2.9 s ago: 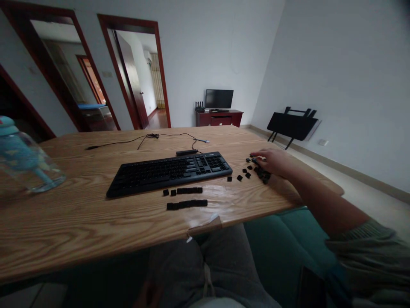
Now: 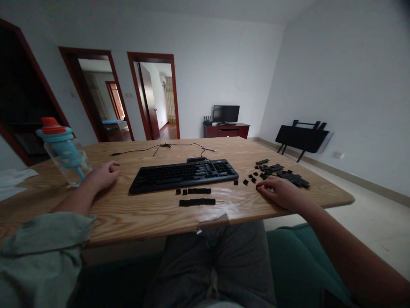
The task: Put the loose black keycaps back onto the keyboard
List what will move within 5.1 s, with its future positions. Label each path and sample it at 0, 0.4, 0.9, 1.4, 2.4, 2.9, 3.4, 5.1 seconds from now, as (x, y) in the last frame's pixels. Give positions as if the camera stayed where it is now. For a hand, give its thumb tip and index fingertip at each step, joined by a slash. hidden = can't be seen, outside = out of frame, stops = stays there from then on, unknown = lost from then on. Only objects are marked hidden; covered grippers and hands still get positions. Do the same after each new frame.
small black keycap: (251, 182) (260, 184) stops
small black keycap: hidden hidden hidden hidden (270, 162) (228, 195) (225, 191) (227, 196)
left hand: (120, 171)/(120, 166) (123, 176)/(124, 175) stops
right hand: (258, 188)/(256, 189) (247, 239)/(239, 231) (209, 272)/(207, 270) (215, 280)/(205, 282) (270, 161)/(271, 164) (229, 199)/(230, 198) (230, 194)/(223, 189) (230, 198)/(227, 199)

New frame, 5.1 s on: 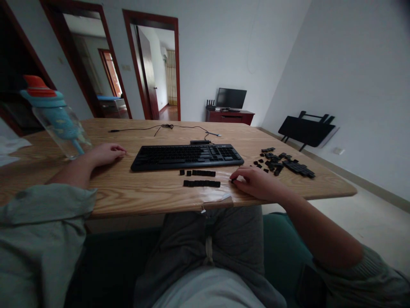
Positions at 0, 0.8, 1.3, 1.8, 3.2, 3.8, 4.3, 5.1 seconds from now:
small black keycap: (231, 180) (214, 151) (214, 152) (214, 153) (215, 154) (216, 155) (215, 156) hidden
right hand: (235, 182)/(231, 182) (218, 153)/(214, 153) (216, 154)/(212, 156) (216, 157)/(212, 157) (219, 158)/(214, 157) stops

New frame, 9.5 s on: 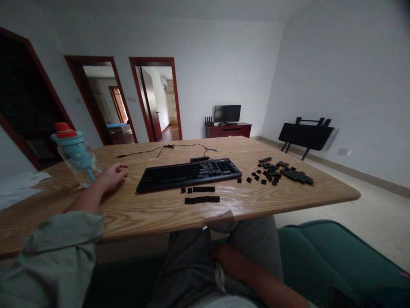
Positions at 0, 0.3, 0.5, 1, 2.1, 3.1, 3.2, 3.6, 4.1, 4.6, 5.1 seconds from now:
small black keycap: hidden hidden hidden hidden hidden (252, 166) (252, 165) (257, 161) (222, 153) (214, 161) (214, 163)
right hand: (218, 264)/(209, 268) (218, 266)/(210, 267) (231, 281)/(231, 278) (285, 274)/(275, 266) (286, 182)/(278, 178) (255, 167)/(251, 164) (256, 167)/(252, 163) (258, 163)/(253, 163) (224, 157)/(219, 155) (216, 164)/(212, 162) (216, 165)/(213, 164)

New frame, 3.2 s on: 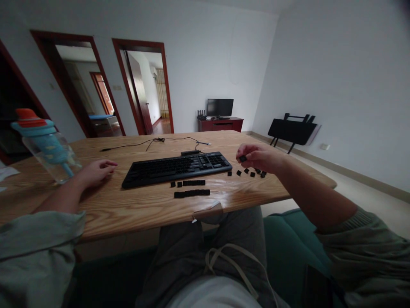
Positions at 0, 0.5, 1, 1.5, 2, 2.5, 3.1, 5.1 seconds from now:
small black keycap: (242, 158) (247, 154) (213, 147) (205, 155) stops
left hand: (118, 169)/(117, 167) (117, 168)/(117, 167) (117, 169)/(117, 167) (117, 167)/(116, 160) (116, 166)/(115, 159) (116, 167)/(115, 161) (115, 166)/(116, 162) (115, 169)/(116, 164)
right hand: (245, 160)/(242, 157) (248, 156)/(243, 156) (215, 150)/(210, 149) (207, 158)/(204, 156) (207, 158)/(204, 158) (208, 158)/(206, 158) (208, 158)/(205, 157) (207, 161)/(204, 161)

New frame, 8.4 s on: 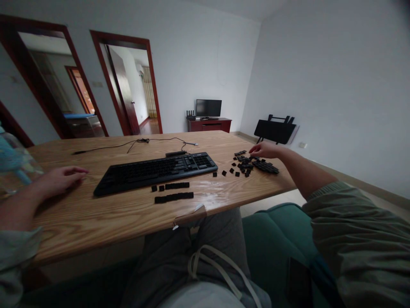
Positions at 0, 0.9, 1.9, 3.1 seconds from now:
black keycap: hidden (237, 159) (155, 160) (152, 166)
left hand: (87, 173)/(87, 175) (88, 174)/(89, 173) (152, 160)/(151, 155) (154, 166)/(155, 166)
right hand: (250, 155)/(249, 156) (240, 161)/(240, 163) (152, 169)/(153, 158) (157, 168)/(146, 165)

